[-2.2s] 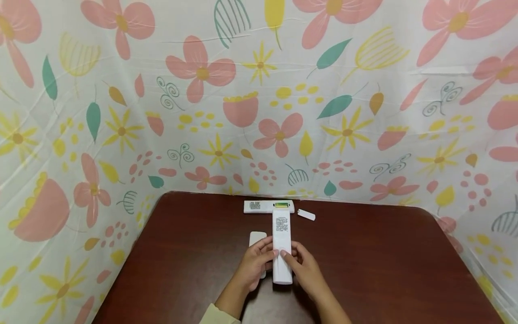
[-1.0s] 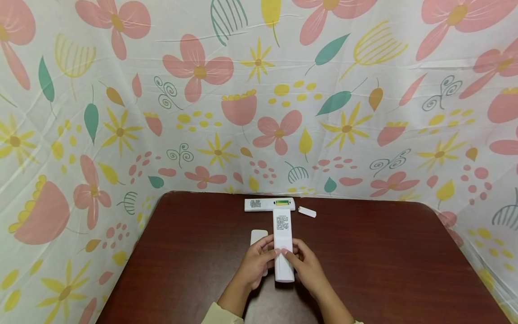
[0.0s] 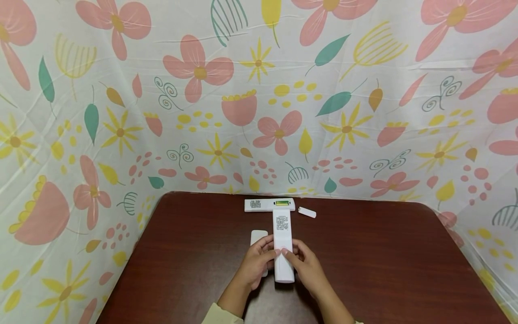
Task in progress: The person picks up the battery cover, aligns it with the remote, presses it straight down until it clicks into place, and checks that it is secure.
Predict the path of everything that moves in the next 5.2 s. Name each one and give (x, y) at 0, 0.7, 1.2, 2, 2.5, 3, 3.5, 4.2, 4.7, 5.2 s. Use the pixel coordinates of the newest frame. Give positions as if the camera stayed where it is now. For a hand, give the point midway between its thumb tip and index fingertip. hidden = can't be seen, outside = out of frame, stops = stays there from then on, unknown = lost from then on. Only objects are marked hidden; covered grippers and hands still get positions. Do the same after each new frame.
left hand: (288, 243) (285, 241) (286, 242) (287, 246) (288, 247) (290, 250) (292, 253) (294, 255) stops

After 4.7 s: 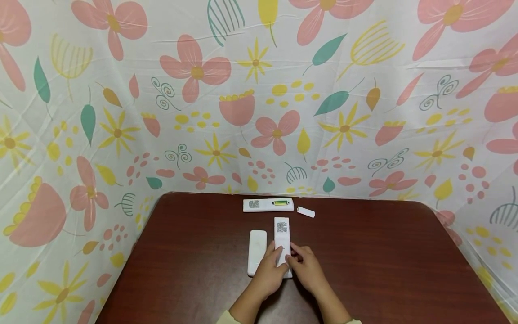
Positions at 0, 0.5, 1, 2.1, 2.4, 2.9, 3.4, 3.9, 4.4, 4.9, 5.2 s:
left hand: (294, 256) (294, 256) (293, 254) (279, 223) (275, 216) (270, 210) (265, 206) (266, 204) (262, 204) (262, 206) (263, 209)
right hand: (296, 250) (297, 250) (297, 249) (307, 231) (310, 227) (315, 221) (321, 218) stops

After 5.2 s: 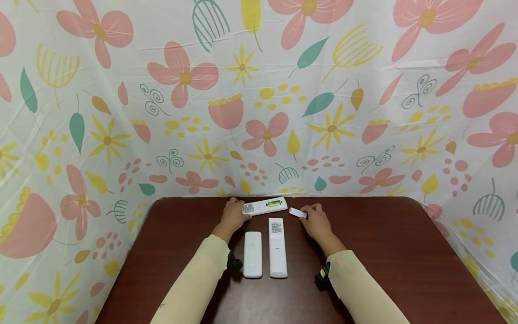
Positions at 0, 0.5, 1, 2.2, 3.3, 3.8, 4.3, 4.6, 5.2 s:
white remote control with QR code: (264, 206) (264, 208) (262, 205) (259, 197) (259, 226) (262, 239) (265, 244) stops
small white battery cover: (298, 212) (299, 213) (299, 215) (300, 217) (288, 230) (286, 238) (280, 245) (277, 249) (271, 254)
left hand: (256, 210) (258, 213) (259, 209) (250, 191) (260, 201) (267, 211) (270, 215) stops
right hand: (310, 214) (310, 216) (311, 217) (312, 218) (298, 231) (294, 233) (288, 241) (285, 244) (279, 250)

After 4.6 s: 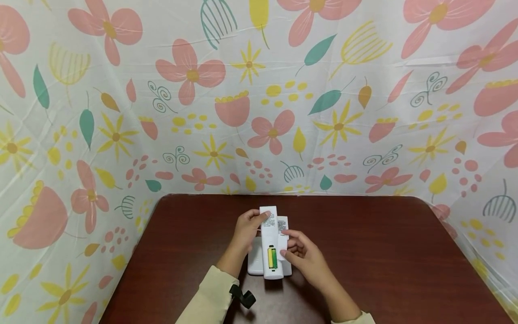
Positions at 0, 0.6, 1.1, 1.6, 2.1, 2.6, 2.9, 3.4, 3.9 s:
small white battery cover: (282, 247) (276, 252) (275, 255) stops
right hand: (290, 242) (284, 248) (282, 252) (281, 253) (282, 253) (289, 242) (289, 239) (284, 243) (283, 247)

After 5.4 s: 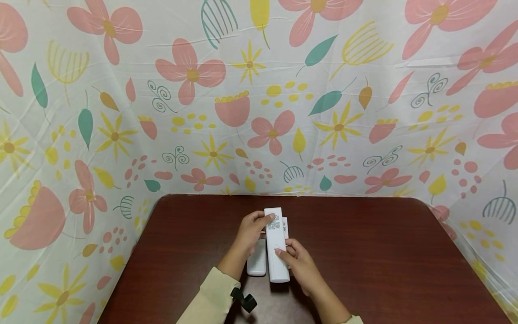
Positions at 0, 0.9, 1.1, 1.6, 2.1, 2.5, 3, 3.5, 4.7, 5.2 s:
white remote control with QR code: (277, 245) (286, 240) (289, 239) (297, 237) (303, 237) (304, 239) (306, 242) (307, 243) (310, 245) (310, 246)
small white battery cover: (278, 260) (287, 254) (290, 253) (298, 250) (303, 250) (305, 252) (307, 253) (308, 255) (311, 257) (312, 258)
left hand: (282, 215) (288, 221) (291, 223) (298, 231) (304, 240) (308, 246) (312, 251) (317, 253) (321, 256) (322, 257)
right hand: (284, 248) (294, 241) (298, 240) (308, 238) (314, 238) (315, 240) (316, 242) (317, 245) (321, 247) (323, 248)

